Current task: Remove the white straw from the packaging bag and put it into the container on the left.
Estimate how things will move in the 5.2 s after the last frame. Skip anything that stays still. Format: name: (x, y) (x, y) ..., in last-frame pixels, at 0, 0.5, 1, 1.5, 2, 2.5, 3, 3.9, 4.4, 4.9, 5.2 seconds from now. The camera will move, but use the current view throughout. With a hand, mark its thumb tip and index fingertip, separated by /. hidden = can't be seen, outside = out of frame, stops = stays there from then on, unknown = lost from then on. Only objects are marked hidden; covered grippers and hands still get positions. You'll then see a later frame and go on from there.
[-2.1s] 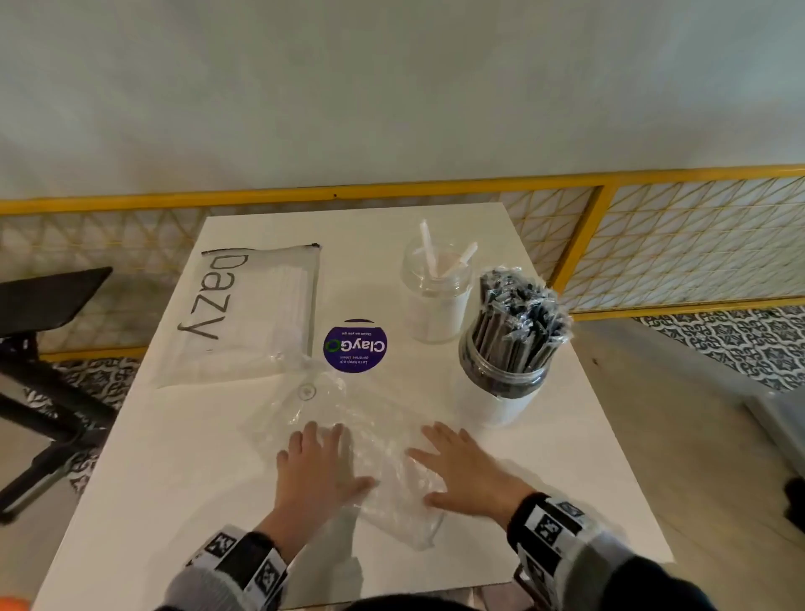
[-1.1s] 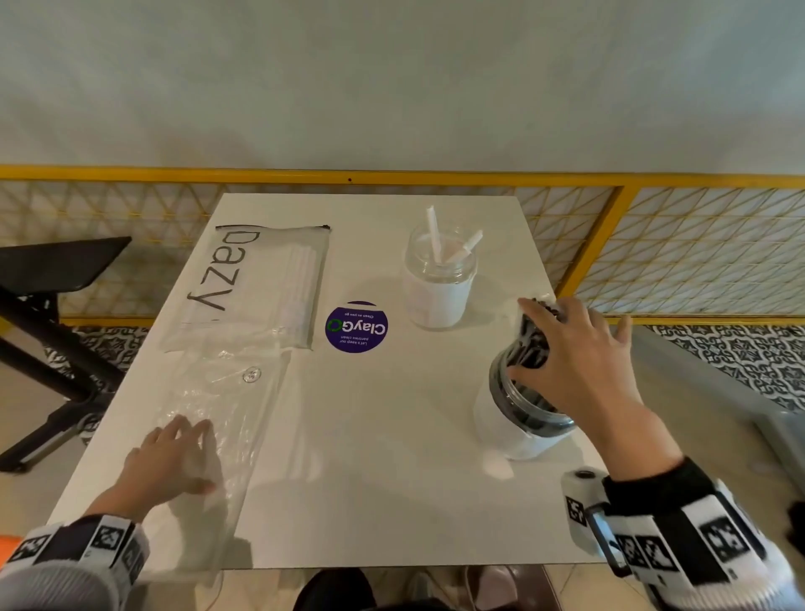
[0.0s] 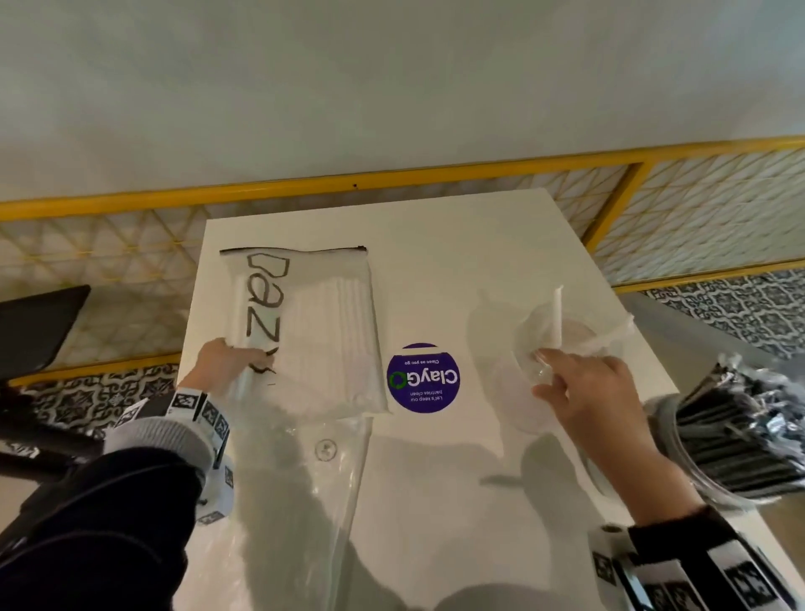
clear jar for white straws: (543, 372) (582, 378) hidden hidden hidden hidden hidden (687, 482) stops
frosted Dazy zip bag: (306, 334) (379, 220) (488, 429) (555, 516) (557, 519) (545, 483) (544, 467) (518, 554) (480, 569) (483, 582) (483, 577)
bunch of white wrapped straws: hidden hidden hidden hidden hidden hidden hidden hidden (454, 488) (445, 482) (437, 485)
left hand: (278, 358)/(247, 357) (338, 282)/(318, 241) (407, 451)/(385, 411) (706, 418)/(685, 374) (613, 388)/(598, 388) (344, 370)/(364, 381) (414, 374)/(413, 372) (422, 454)/(403, 464) (402, 535)/(404, 466) (402, 528)/(405, 456) (398, 530)/(402, 457)
right hand: (539, 396)/(539, 363) (540, 360)/(563, 327) (632, 311)/(620, 301) (627, 403)/(653, 391) (653, 407)/(665, 403) (709, 355)/(726, 356) (716, 344)/(740, 323) (535, 471)/(521, 478) (453, 519)/(475, 487) (434, 520)/(454, 470) (435, 518)/(446, 467)

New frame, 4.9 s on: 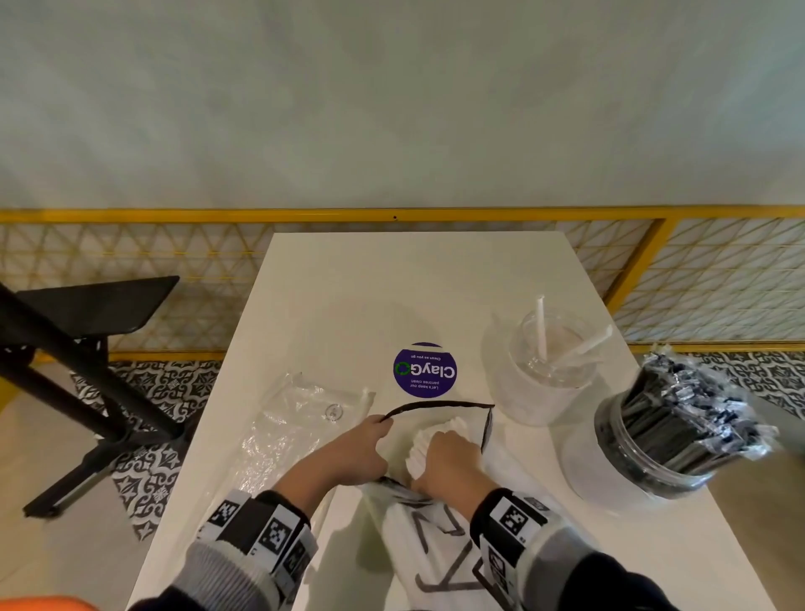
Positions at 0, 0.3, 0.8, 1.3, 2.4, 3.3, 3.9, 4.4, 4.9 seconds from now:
frosted Dazy zip bag: (440, 523) (441, 520) (451, 516) (474, 509) (450, 515) (445, 519) (472, 508) (469, 507) (453, 517)
bunch of white wrapped straws: (428, 454) (420, 453) (429, 420) (640, 252) (549, 341) (549, 341) hidden hidden hidden
bunch of white wrapped straws: hidden hidden hidden hidden hidden (426, 442) (634, 267) (558, 331) (566, 341)
right hand: (411, 477)/(437, 444) (411, 472)/(429, 439) (421, 428)/(428, 418) (629, 207)/(639, 199) (419, 437)/(421, 426) (420, 453)/(427, 441) (626, 212)/(644, 205) (519, 316)/(560, 296) (413, 455)/(435, 442)

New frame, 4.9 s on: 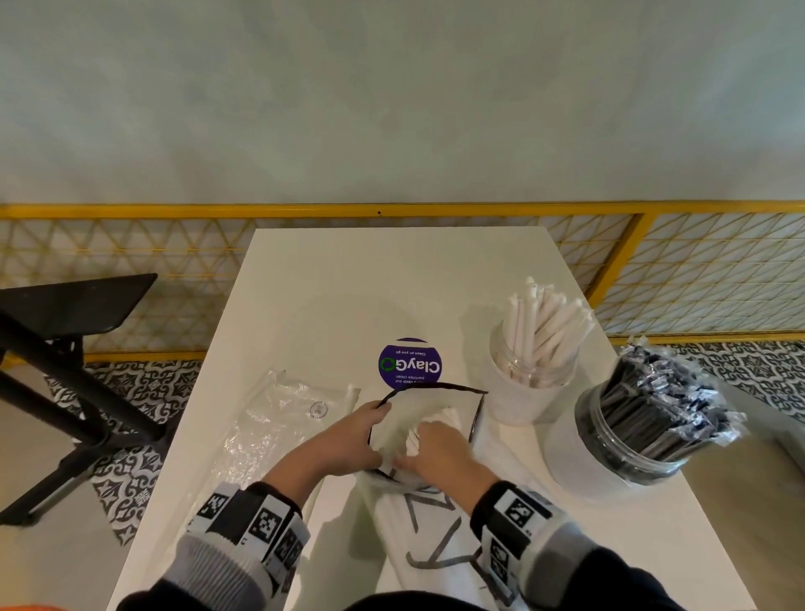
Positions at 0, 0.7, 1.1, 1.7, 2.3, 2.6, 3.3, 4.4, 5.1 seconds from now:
frosted Dazy zip bag: (438, 510) (434, 512) (449, 505) (454, 501) (454, 502) (452, 504) (437, 505) (447, 508) (455, 496)
bunch of white wrapped straws: (421, 438) (412, 440) (474, 373) (628, 269) (544, 326) (538, 324) hidden hidden hidden
bunch of white wrapped straws: hidden hidden hidden hidden hidden hidden (426, 439) (425, 394) (581, 290)
right hand: (398, 450)/(420, 437) (406, 442)/(412, 431) (456, 315)/(470, 305) (668, 205)/(707, 192) (526, 306)/(547, 303) (515, 319)/(583, 288) (431, 441)/(454, 412) (408, 386)/(416, 364) (575, 240)/(600, 227)

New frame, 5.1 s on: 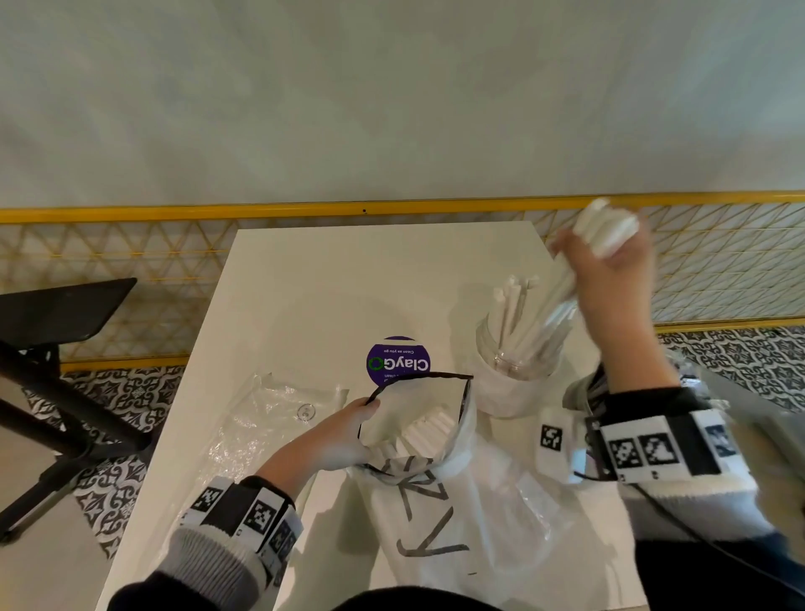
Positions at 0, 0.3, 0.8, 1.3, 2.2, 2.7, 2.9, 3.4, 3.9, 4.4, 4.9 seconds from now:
frosted Dazy zip bag: (447, 494) (448, 495) (438, 499) (426, 507) (437, 495) (448, 493) (449, 495) (448, 495) (445, 495) (437, 499) (426, 513)
bunch of white wrapped straws: (566, 283) (528, 322) (529, 326) hidden hidden hidden hidden hidden hidden hidden hidden
bunch of white wrapped straws: hidden hidden hidden (410, 447) (422, 411) (551, 267) (598, 247) (546, 306) (516, 332) hidden hidden
right hand: (558, 233)/(583, 219) (509, 297)/(533, 289) (410, 386)/(406, 378) (423, 453)/(430, 432) (421, 407)/(427, 406) (557, 209)/(563, 195) (610, 179)/(623, 164) (547, 257)/(572, 225) (516, 275)/(527, 245) (444, 355)/(444, 322) (456, 429)/(452, 427)

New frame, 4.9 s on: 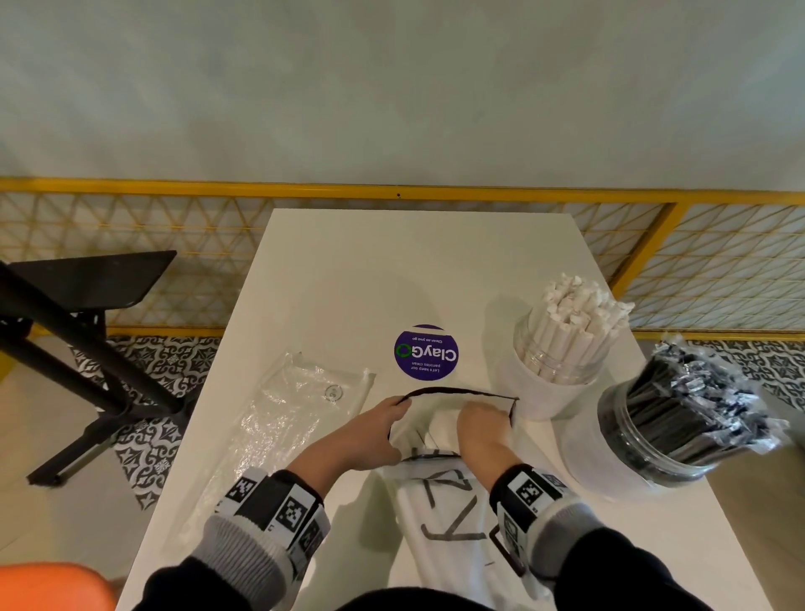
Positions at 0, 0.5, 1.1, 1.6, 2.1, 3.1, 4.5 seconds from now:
frosted Dazy zip bag: (450, 504) (449, 509) (453, 508) (457, 513) (454, 503) (449, 476) (449, 476)
bunch of white wrapped straws: hidden (411, 444) (432, 435) (439, 449) (474, 398) (645, 256) (615, 277)
left hand: (397, 454)/(409, 398) (396, 456)/(393, 402) (403, 448)/(405, 396) (414, 462)/(428, 408) (398, 427)/(410, 393) (527, 378)/(502, 278) (578, 377)/(550, 282)
right hand: (482, 423)/(477, 420) (417, 439)/(423, 421) (404, 450)/(421, 441) (404, 455)/(428, 435) (451, 379)/(460, 351) (651, 199)/(698, 154) (620, 240)/(649, 188)

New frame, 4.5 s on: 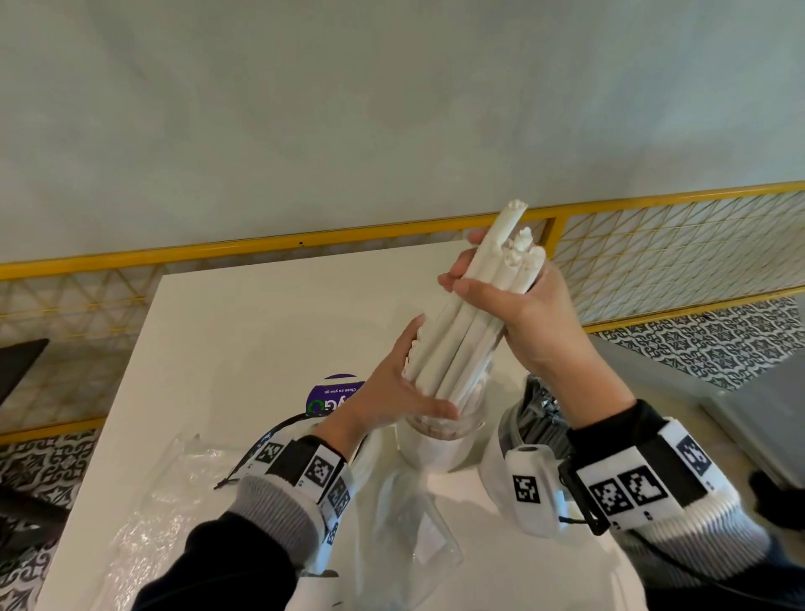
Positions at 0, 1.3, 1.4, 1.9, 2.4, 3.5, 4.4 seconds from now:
bunch of white wrapped straws: (472, 312) (594, 246) (572, 259) (549, 291) (522, 317) (485, 298) (463, 314)
left hand: (463, 412)/(431, 320) (477, 361)/(469, 319) (480, 392)/(470, 327) (476, 348)/(456, 305) (471, 379)/(438, 290) (476, 391)/(374, 312) (459, 384)/(378, 315)
right hand: (455, 284)/(470, 234) (580, 208)/(623, 162) (557, 221)/(597, 174) (531, 249)/(560, 210) (520, 274)/(562, 251) (487, 250)/(520, 226) (446, 285)/(463, 273)

